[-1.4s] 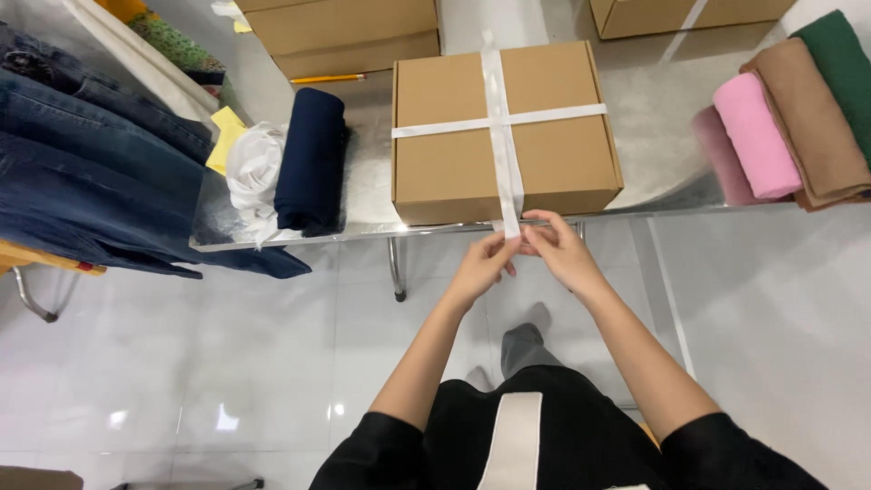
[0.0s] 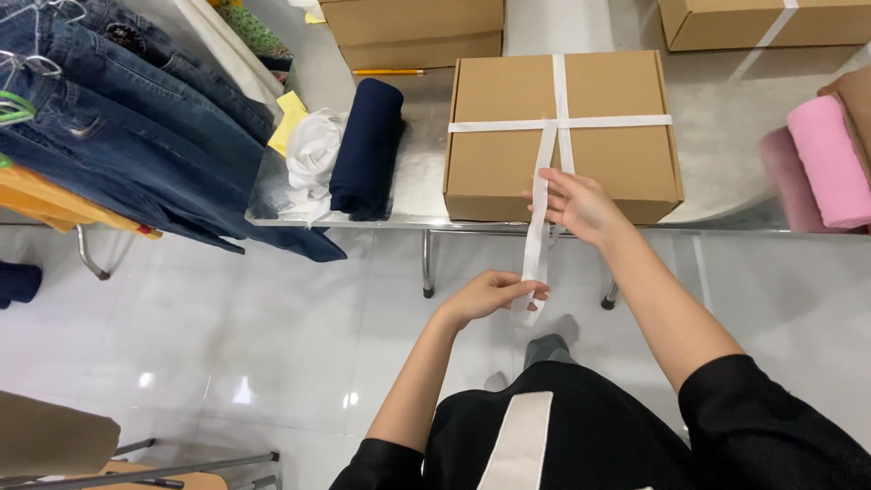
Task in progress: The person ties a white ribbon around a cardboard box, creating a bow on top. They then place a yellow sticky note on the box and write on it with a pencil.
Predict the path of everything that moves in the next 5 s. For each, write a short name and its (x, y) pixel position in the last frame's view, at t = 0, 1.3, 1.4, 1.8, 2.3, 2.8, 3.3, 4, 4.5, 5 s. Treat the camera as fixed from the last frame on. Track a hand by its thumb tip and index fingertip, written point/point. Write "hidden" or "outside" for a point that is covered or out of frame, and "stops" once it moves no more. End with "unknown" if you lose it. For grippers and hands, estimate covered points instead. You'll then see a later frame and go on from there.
white ribbon: (547, 150) (542, 121) (546, 118) (540, 120) (553, 69) (567, 69) (542, 63) (546, 71) (572, 83) (570, 112)
left hand: (540, 282)/(544, 285) (529, 121)/(528, 106) (531, 114)/(524, 96) (538, 96)/(532, 100) (554, 14)/outside (547, 51)/(550, 53) outside outside outside (575, 148)/(550, 143)
right hand: (550, 171)/(538, 174) (544, 118)/(535, 126) (544, 109)/(535, 119) (543, 101)/(538, 107) (561, 13)/(561, 22) outside (665, 10)/(656, 17) (559, 31)/(554, 26) outside outside/(647, 5)

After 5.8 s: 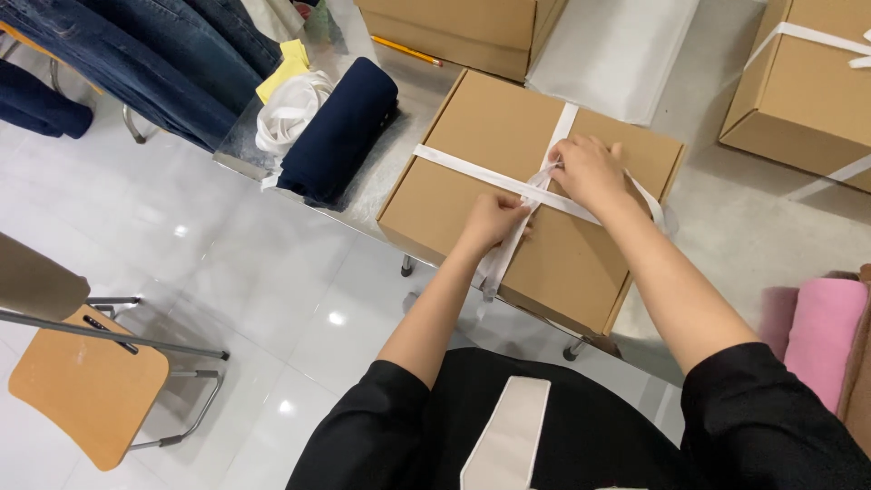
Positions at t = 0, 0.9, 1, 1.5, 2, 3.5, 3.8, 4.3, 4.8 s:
white ribbon: (536, 192) (530, 193) (528, 190) (527, 189) (514, 175) (501, 189) (507, 191) (509, 194) (519, 207)
left hand: (535, 212)/(528, 211) (526, 206)/(521, 217) (522, 202)/(516, 213) (490, 185)/(483, 197) (516, 115)/(515, 130) (518, 192)/(531, 183) (522, 188)/(530, 182) (513, 186)/(532, 183) (513, 205)/(525, 213)
right hand: (552, 174)/(551, 161) (550, 154)/(547, 166) (556, 154)/(551, 164) (600, 243)/(594, 247) (583, 166)/(573, 181) (521, 198)/(510, 178) (524, 193)/(516, 174) (529, 198)/(534, 182) (548, 191)/(557, 181)

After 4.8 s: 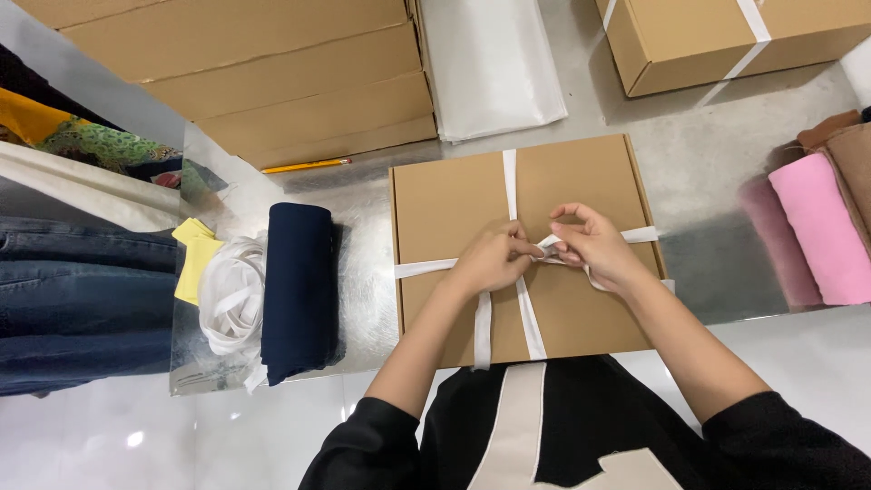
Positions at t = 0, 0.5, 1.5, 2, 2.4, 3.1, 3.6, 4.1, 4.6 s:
white ribbon: (533, 256) (534, 248) (515, 239) (518, 242) (516, 246) (513, 243) (522, 245) stops
left hand: (527, 258)/(542, 258) (527, 248)/(537, 238) (498, 238)/(509, 229) (420, 245)/(429, 255) (446, 282)/(455, 291) (592, 242)/(592, 199) (485, 268)/(478, 240) (453, 226)/(454, 219) (477, 195)/(476, 188)
right hand: (552, 228)/(550, 213) (544, 244)/(546, 233) (581, 223)/(578, 216) (625, 233)/(626, 241) (611, 196)/(607, 197) (442, 283)/(433, 282) (540, 267)/(547, 239) (585, 298)/(573, 257) (537, 274)/(542, 248)

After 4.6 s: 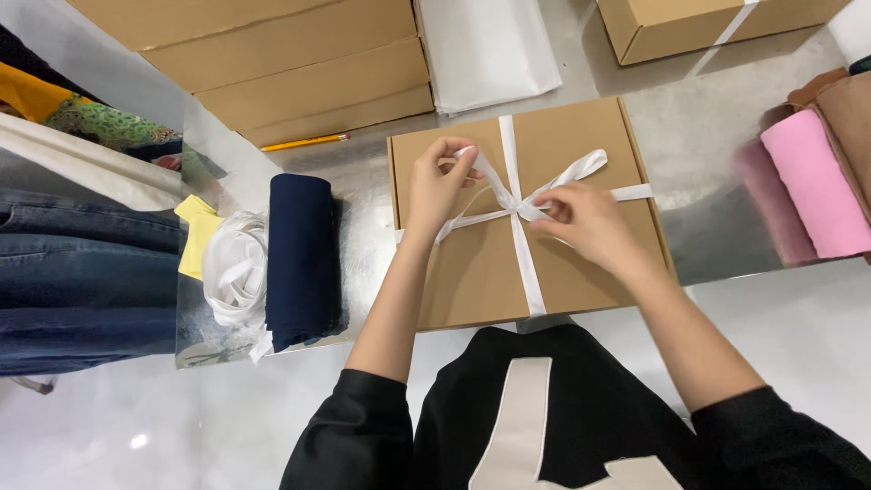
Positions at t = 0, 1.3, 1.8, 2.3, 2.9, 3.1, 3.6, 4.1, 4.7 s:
yellow sticky note: (197, 245) (197, 245) (197, 245) (197, 245) (198, 246) (204, 245) (197, 242) (291, 144) (585, 138)
yellow pencil: (305, 142) (305, 142) (305, 142) (305, 142) (305, 142) (301, 147) (321, 160) (327, 126) (644, 69)
left hand: (473, 151)/(472, 146) (497, 255)/(489, 256) (439, 238)/(436, 234) (369, 248)/(369, 246) (192, 279)/(185, 268) (197, 275)/(186, 262) (200, 262)/(193, 260) (274, 167)/(263, 145) (533, 128)/(563, 115)
right hand: (533, 230)/(538, 205) (502, 214)/(493, 209) (563, 191)/(548, 182) (449, 195)/(438, 178) (324, 161)/(314, 145) (329, 160)/(315, 144) (345, 170)/(331, 156) (352, 159)/(339, 161) (606, 118)/(614, 100)

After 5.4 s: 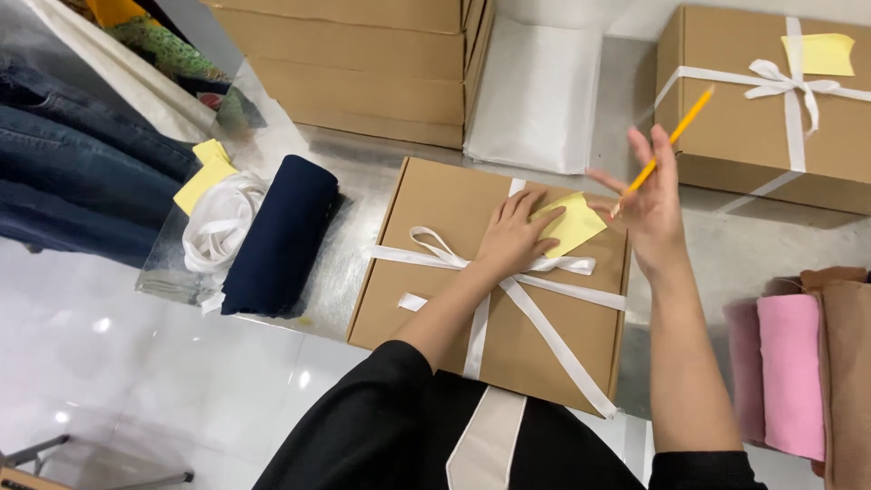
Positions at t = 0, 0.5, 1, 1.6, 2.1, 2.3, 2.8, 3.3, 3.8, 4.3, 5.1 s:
yellow pencil: (663, 151) (590, 184) (606, 195) (592, 181) (594, 185) (595, 184) (598, 185) (603, 185) (616, 180) stops
left hand: (555, 243)/(562, 213) (553, 245)/(563, 220) (543, 238)/(547, 223) (539, 238)/(545, 229) (536, 235)/(545, 227) (536, 236)/(546, 227) (536, 236)/(546, 227) (536, 236)/(547, 226) stops
right hand: (618, 192)/(645, 139) (609, 159)/(564, 158) (539, 182)/(551, 190) (546, 189)/(551, 205) (552, 188)/(556, 205) (554, 189)/(557, 205) (560, 190)/(562, 206) (565, 189)/(565, 205) (569, 184)/(572, 202) (570, 186)/(574, 205) (576, 180)/(579, 199)

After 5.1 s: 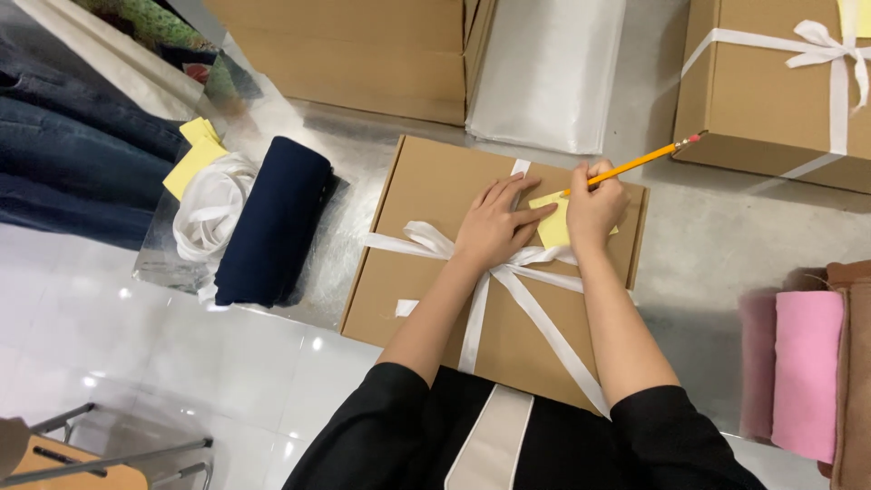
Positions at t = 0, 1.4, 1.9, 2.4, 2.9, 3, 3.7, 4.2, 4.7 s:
yellow pencil: (633, 165) (650, 157) (652, 155) (654, 158) (663, 161) (664, 160) (668, 160) (670, 163) (645, 163)
right hand: (584, 166)/(585, 188) (596, 156)/(597, 177) (598, 155)/(598, 177) (603, 159)/(601, 180) (610, 160)/(608, 180) (613, 160)/(610, 181) (619, 157)/(615, 178) (624, 158)/(620, 178) (592, 162)/(591, 184)

